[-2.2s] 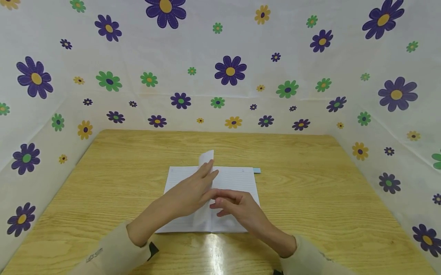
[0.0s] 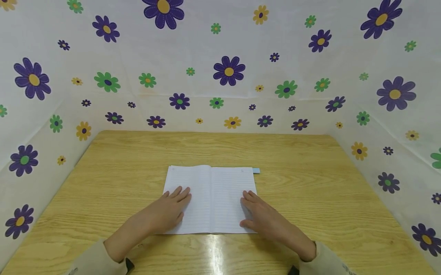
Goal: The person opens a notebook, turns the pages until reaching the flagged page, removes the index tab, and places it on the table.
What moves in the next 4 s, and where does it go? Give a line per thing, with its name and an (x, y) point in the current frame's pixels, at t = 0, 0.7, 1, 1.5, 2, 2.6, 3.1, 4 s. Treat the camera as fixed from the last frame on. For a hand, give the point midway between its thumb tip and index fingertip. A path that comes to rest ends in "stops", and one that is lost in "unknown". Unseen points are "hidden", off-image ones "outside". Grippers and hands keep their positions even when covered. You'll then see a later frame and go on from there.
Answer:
right hand: (242, 209) (242, 209) (245, 207) (246, 207) (247, 210) (248, 210) (249, 194) (245, 189)

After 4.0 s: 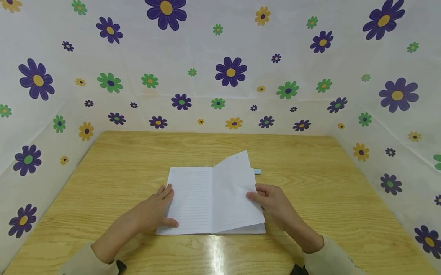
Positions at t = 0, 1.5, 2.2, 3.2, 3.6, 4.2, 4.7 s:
left hand: (179, 205) (179, 205) (196, 179) (223, 173) (218, 177) (196, 184) (184, 191)
right hand: (247, 189) (239, 185) (225, 188) (217, 191) (216, 191) (234, 200) (244, 206)

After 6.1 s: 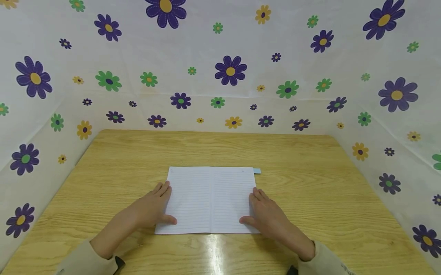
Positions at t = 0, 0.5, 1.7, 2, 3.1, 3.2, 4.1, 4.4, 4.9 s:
right hand: (246, 206) (247, 207) (250, 193) (249, 193) (225, 192) (224, 193) (217, 193) (214, 192) (210, 194)

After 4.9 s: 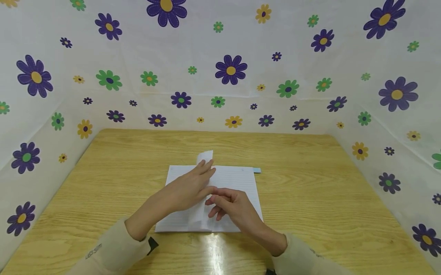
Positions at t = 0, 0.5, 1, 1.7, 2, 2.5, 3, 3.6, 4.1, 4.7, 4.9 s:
left hand: (216, 178) (198, 185) (187, 195) (191, 203) (186, 205) (176, 205) (176, 205) unknown
right hand: (211, 193) (230, 198) (241, 203) (243, 207) (244, 207) (245, 207) (246, 206) (245, 206) (245, 206) (257, 192) (253, 194)

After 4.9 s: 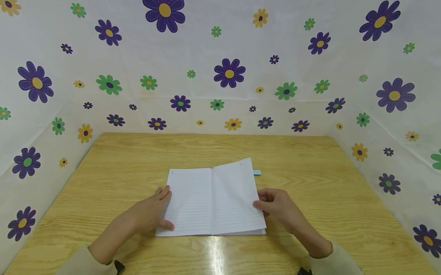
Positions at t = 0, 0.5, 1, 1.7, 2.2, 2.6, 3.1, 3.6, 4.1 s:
right hand: (253, 196) (252, 195) (243, 196) (229, 198) (224, 197) (221, 196) (216, 195) (211, 196) (219, 197)

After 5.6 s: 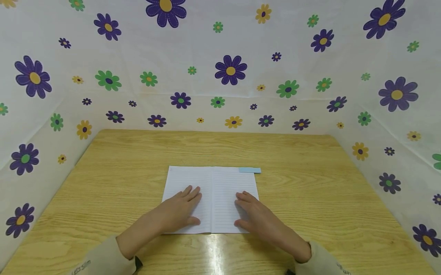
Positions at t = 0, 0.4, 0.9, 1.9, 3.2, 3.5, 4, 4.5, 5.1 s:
left hand: (202, 205) (193, 205) (181, 205) (180, 205) unknown

